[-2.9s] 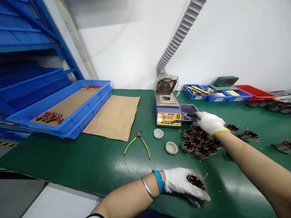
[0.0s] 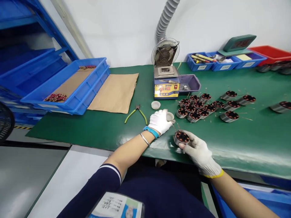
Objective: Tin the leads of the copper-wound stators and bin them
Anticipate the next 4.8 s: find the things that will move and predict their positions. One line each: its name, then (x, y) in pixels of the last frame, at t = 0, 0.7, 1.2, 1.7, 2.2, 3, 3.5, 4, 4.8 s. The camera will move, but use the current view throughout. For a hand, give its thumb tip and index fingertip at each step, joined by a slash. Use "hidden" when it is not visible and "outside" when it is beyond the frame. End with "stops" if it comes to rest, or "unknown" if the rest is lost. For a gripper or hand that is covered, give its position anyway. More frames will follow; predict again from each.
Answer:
copper-wound stator: (183, 138) (182, 137) (185, 134) (171, 117) (176, 111) hidden hidden (171, 62) hidden
shallow white flux dish: (170, 117) (156, 105) (164, 113) stops
left hand: (175, 122)/(167, 111) (159, 109)/(151, 94) (169, 117)/(162, 103) (151, 113)/(145, 99) (150, 111)/(145, 99) (151, 110)/(150, 99) (160, 114)/(161, 109) (171, 129)/(169, 125) (172, 131)/(170, 126)

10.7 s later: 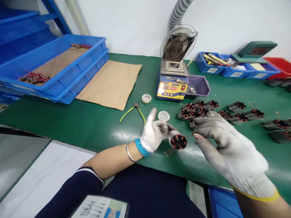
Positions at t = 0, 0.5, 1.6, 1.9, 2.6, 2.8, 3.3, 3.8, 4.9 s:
copper-wound stator: (177, 140) (177, 139) (173, 145) (173, 147) (179, 143) (179, 135) (175, 130) (180, 135) (176, 113)
left hand: (165, 109)/(164, 127) (165, 110)/(175, 124) (174, 144)/(190, 131) (176, 142)/(186, 134) (177, 121)/(182, 138) (163, 111)/(169, 117) (173, 119)/(186, 128) (164, 111)/(174, 112) (189, 149)/(170, 148)
right hand: (193, 133)/(196, 138) (190, 130)/(197, 135) (194, 128)/(191, 136) (186, 137)/(183, 140) (186, 138)/(184, 139) (189, 132)/(192, 136) (212, 126)/(212, 125) (174, 139)/(175, 126) (172, 117)/(174, 107)

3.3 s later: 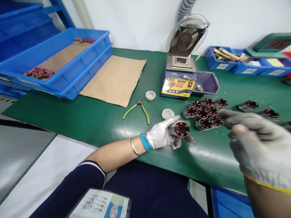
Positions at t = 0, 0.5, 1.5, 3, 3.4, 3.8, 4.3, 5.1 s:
copper-wound stator: (180, 129) (185, 134) (180, 111) hidden (198, 37) (196, 44) (283, 109) outside
left hand: (178, 117)/(191, 127) (169, 109)/(179, 110) (193, 149)/(174, 146) (192, 152)/(175, 144) (194, 152)/(175, 144) (192, 151)/(175, 143) (186, 147)/(173, 144) (185, 151)/(176, 145)
right hand: (221, 126)/(221, 125) (178, 138)/(180, 125) (176, 115)/(179, 105) unknown

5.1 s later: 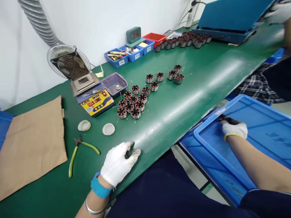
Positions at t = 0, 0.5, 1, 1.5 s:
copper-wound stator: (135, 113) (135, 113) (127, 142) (123, 146)
left hand: (137, 148)/(134, 146) (139, 150)/(133, 152) (113, 135)/(129, 138) (106, 136)/(119, 141)
right hand: (220, 120)/(227, 122) (157, 117)/(157, 105) (125, 147)/(121, 145) (113, 138)/(115, 141)

